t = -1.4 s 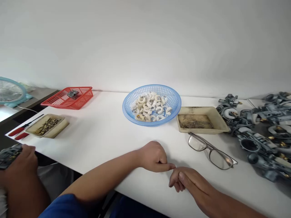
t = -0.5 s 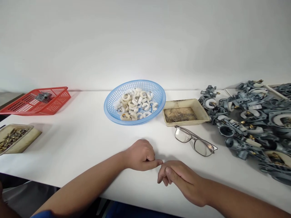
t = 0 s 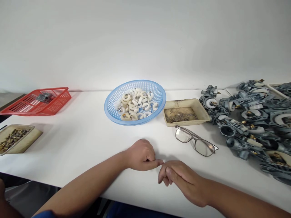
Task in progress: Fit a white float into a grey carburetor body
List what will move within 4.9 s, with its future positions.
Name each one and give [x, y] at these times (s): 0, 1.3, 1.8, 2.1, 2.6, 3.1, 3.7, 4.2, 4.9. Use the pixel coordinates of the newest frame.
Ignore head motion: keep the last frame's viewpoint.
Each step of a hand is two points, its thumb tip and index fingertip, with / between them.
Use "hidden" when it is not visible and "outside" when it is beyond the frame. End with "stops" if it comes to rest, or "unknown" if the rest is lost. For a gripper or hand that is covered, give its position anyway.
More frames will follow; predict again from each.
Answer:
grey carburetor body: [67, 146] [67, 146] [67, 146] [67, 146] [69, 143] [140, 155] [162, 157] [162, 155] [145, 153]
left hand: [162, 163]/[143, 163] [162, 163]/[143, 162] [152, 153]/[133, 156] [89, 136]/[80, 139] [88, 138]/[74, 133] [144, 167]/[138, 136] [168, 175]/[160, 146] [170, 172]/[169, 142] [159, 162]/[145, 138]
right hand: [165, 166]/[159, 184] [165, 168]/[160, 184] [164, 167]/[160, 185] [164, 169]/[160, 186] [163, 168]/[159, 186] [171, 159]/[163, 178] [159, 172]/[160, 148] [170, 150]/[162, 147] [149, 108]/[149, 105]

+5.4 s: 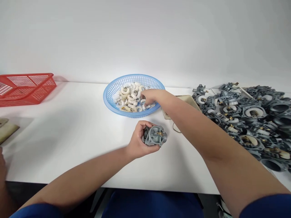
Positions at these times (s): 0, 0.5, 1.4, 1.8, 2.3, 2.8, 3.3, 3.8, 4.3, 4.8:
grey carburetor body: [155, 136] [153, 134] [158, 135] [157, 133] [157, 135] [156, 134] [158, 144] [156, 141] [158, 144] [159, 145]
white plastic float: hidden [147, 95] [173, 130] [169, 130] [166, 130] [170, 129] [166, 139] [166, 137] [171, 134] [169, 136]
left hand: [161, 148]/[149, 128] [160, 146]/[148, 126] [161, 147]/[156, 123] [156, 134]/[157, 123] [163, 150]/[155, 131] [157, 141]/[157, 129] [157, 153]/[160, 138] [155, 147]/[165, 142] [156, 152]/[160, 141] [157, 153]/[160, 141]
right hand: [142, 104]/[142, 101] [143, 100]/[144, 95] [172, 128]/[175, 123] [170, 129]/[168, 122] [169, 131]/[163, 120] [165, 138]/[166, 119] [165, 153]/[160, 132] [164, 151]/[164, 135] [175, 128]/[168, 126] [168, 135]/[169, 135]

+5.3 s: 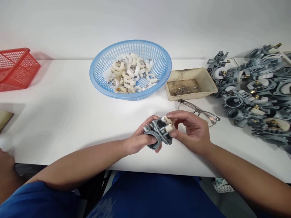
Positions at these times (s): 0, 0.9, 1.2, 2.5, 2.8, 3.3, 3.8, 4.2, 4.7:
grey carburetor body: [157, 134] [158, 136] [158, 132] [159, 127] [158, 132] [157, 133] [156, 133] stops
white plastic float: [168, 124] [167, 129] [164, 123] [158, 117] [157, 122] [157, 124] [155, 124] stops
left hand: [156, 140]/[160, 125] [158, 147]/[166, 112] [160, 148]/[166, 116] [166, 141]/[156, 113] [165, 145]/[157, 119] [164, 143]/[154, 126] [162, 142]/[153, 127] [161, 140]/[151, 127] [162, 139]/[152, 127]
right hand: [166, 134]/[168, 118] [168, 143]/[165, 127] [166, 137]/[164, 119] [167, 130]/[162, 116] [169, 130]/[163, 118] [167, 133]/[162, 121] [166, 132]/[159, 122] [164, 131]/[159, 122] [229, 82]/[235, 61]

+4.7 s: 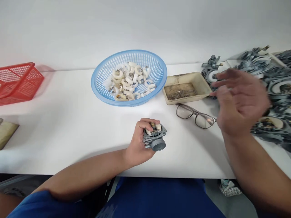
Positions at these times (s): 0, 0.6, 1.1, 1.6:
right hand: [219, 89]/[221, 70] [166, 98]/[164, 93] [177, 99]/[181, 95] [177, 98]/[177, 95]

